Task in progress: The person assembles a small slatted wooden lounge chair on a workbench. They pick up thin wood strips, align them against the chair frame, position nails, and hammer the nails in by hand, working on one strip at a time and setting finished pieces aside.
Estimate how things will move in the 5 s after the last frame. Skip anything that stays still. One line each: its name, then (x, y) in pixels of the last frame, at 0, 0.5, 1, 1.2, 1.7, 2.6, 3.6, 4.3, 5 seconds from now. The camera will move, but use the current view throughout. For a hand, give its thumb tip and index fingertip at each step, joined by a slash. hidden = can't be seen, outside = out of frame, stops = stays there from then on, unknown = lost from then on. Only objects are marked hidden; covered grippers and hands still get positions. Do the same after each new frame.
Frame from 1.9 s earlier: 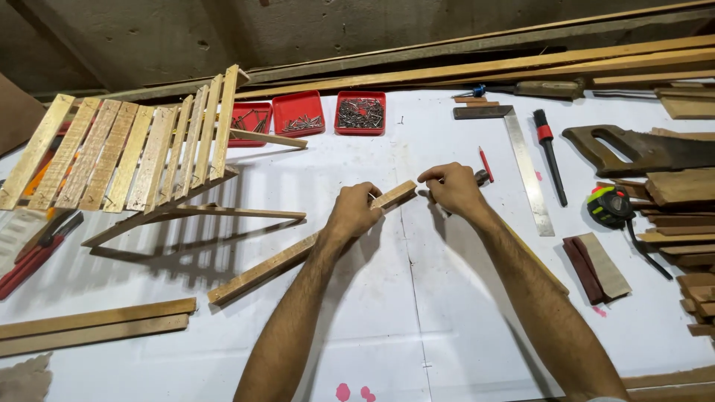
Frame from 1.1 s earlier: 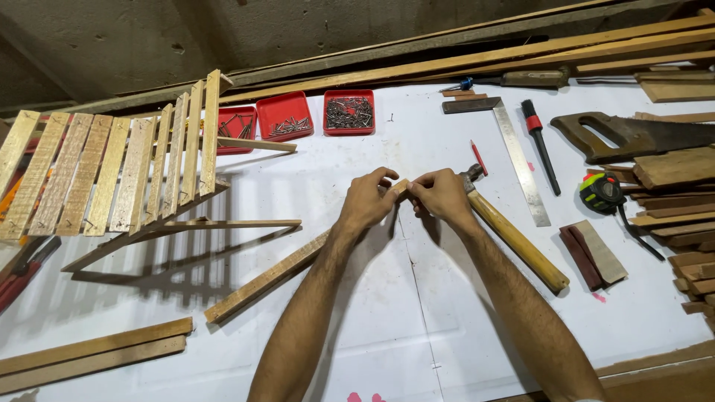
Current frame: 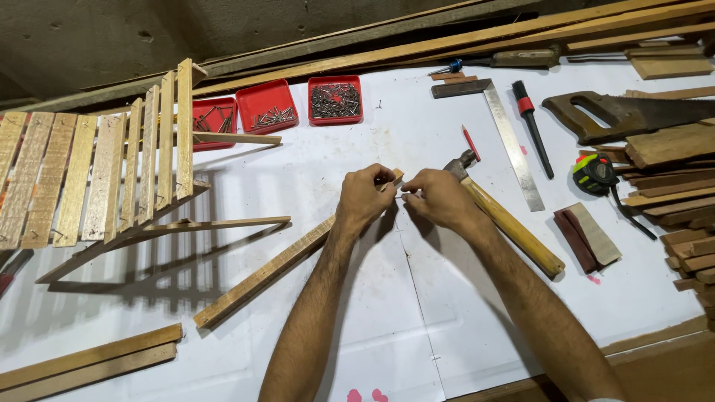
claw hammer with wooden handle: (503, 218) (503, 218) (503, 218) (503, 218) (503, 218) (503, 218) (500, 212) (456, 203) (427, 192)
small steel nail: (400, 190) (401, 184) (393, 179) (394, 178) (392, 177) (393, 177) (394, 174) (393, 174) hidden
right hand: (407, 195)/(403, 188) (408, 189)/(412, 189) (398, 173)/(393, 169) (396, 177)/(393, 176) (401, 183)/(392, 179) (397, 173)/(396, 168) (441, 189)/(464, 179) (422, 173)/(433, 177) (400, 168)/(409, 163)

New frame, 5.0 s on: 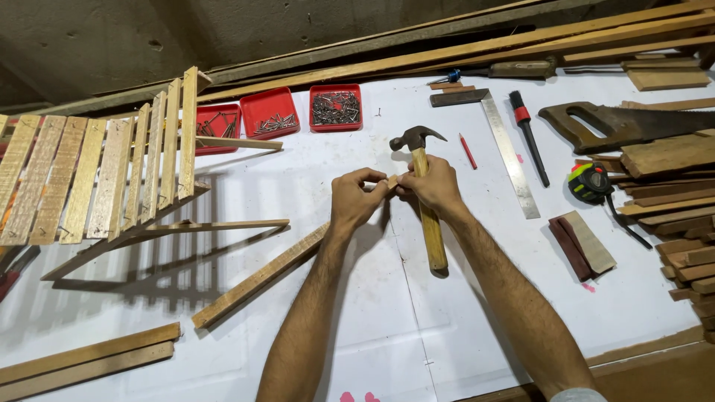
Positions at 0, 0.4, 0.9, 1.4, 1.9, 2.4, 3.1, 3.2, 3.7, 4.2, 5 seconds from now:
claw hammer with wooden handle: (427, 201) (428, 202) (429, 202) (429, 203) (426, 203) (424, 201) (422, 203) (421, 203) (441, 217) (442, 232) (442, 237)
left hand: (385, 181)/(385, 177) (385, 193)/(380, 192) (392, 204)/(388, 197) (384, 186)/(381, 185) (385, 187)/(381, 186) (384, 188)/(379, 186) stops
right hand: (400, 177)/(409, 172) (401, 177)/(410, 172) (402, 178)/(409, 173) (401, 178)/(408, 174) (401, 178)/(407, 173) (397, 177)/(404, 173) (396, 178)/(403, 175) (396, 178)/(402, 175) (406, 182)/(414, 187) (404, 195)/(411, 202) (403, 199)/(410, 205)

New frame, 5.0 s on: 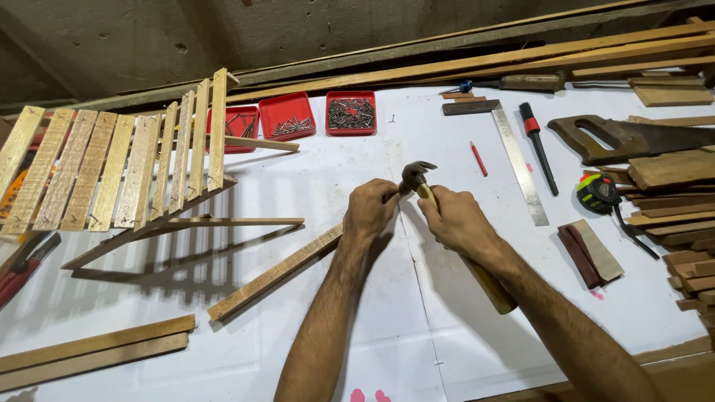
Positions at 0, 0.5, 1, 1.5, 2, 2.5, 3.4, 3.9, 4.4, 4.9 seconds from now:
long wooden strip: (311, 250) (312, 250) (311, 250) (310, 250) (310, 250) (312, 249) (307, 250) (319, 256) (386, 275) (389, 240)
claw hammer with wooden handle: (460, 239) (458, 236) (456, 238) (452, 239) (452, 236) (450, 238) (481, 246) (486, 247) (471, 240) (471, 240)
left hand: (401, 195)/(399, 189) (397, 197)/(387, 182) (399, 194)/(386, 186) (396, 192)/(387, 184) (395, 195)/(385, 187) (395, 191)/(385, 187) (392, 204)/(386, 190) (406, 215)/(394, 208) (410, 179)/(407, 183) (392, 239)/(395, 235)
right hand: (423, 201)/(429, 208) (423, 198)/(428, 198) (418, 201)/(425, 204) (418, 202)/(423, 201) (418, 200)/(423, 197) (413, 205)/(420, 203) (455, 215)/(460, 202) (462, 226)/(475, 215) (396, 266)/(397, 264) (406, 217)/(394, 224)

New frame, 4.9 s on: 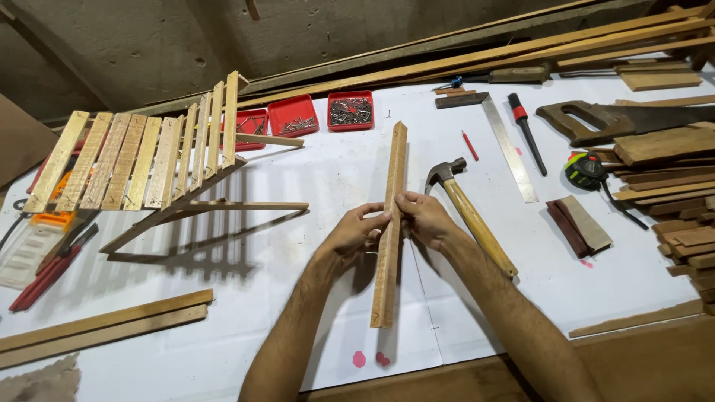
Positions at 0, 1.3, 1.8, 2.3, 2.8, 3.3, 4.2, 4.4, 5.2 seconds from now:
long wooden strip: (390, 226) (386, 219) (386, 219) (386, 219) (386, 219) (376, 221) (375, 212) (374, 205) (368, 219)
small steel nail: hidden hidden hidden hidden (343, 109) (385, 136) (397, 185) (399, 185) (379, 184)
left hand: (387, 212)/(391, 211) (356, 149)/(354, 143) (339, 112)/(336, 110) (338, 113)/(335, 110) (340, 111)/(339, 104) (376, 181)/(361, 178) (384, 201)/(372, 183) (382, 196)/(375, 178) (378, 201)/(374, 189)
right hand: (399, 194)/(390, 201) (366, 133)/(368, 131) (345, 109)/(344, 110) (345, 112)/(344, 106) (345, 113)/(349, 111) (392, 135)/(387, 136) (400, 189)/(400, 183) (401, 187)/(400, 180) (382, 182)/(381, 178)

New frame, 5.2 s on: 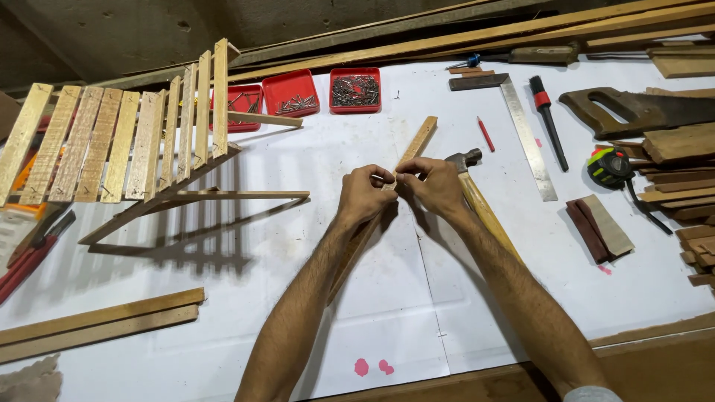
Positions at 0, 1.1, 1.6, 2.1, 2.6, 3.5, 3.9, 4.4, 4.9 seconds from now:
claw hammer with wooden handle: (488, 218) (488, 218) (487, 217) (482, 214) (455, 214) (453, 220) (455, 221) (450, 222) (460, 219)
right hand: (400, 175)/(399, 170) (398, 180)/(398, 177) (440, 175)/(451, 169) (460, 181)/(467, 185) (422, 191)/(428, 199) (423, 198)/(428, 198) (425, 199)/(429, 195) (423, 203)/(427, 188) (433, 194)/(435, 194)

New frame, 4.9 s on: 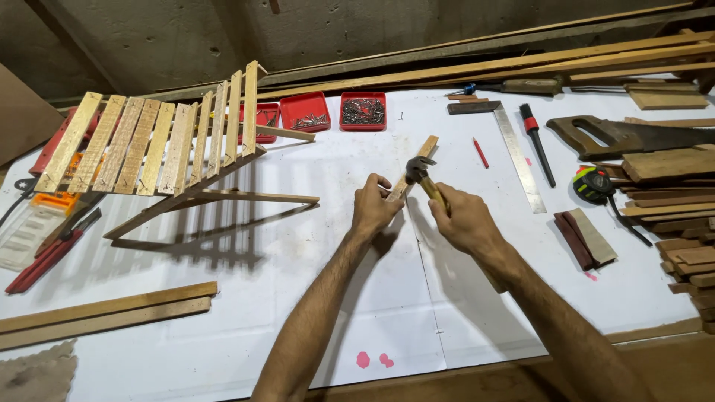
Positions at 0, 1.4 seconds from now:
long wooden strip: (387, 216) (426, 189)
claw hammer with wooden handle: (457, 227) (494, 219)
left hand: (403, 198)/(387, 187) (388, 191)/(379, 178)

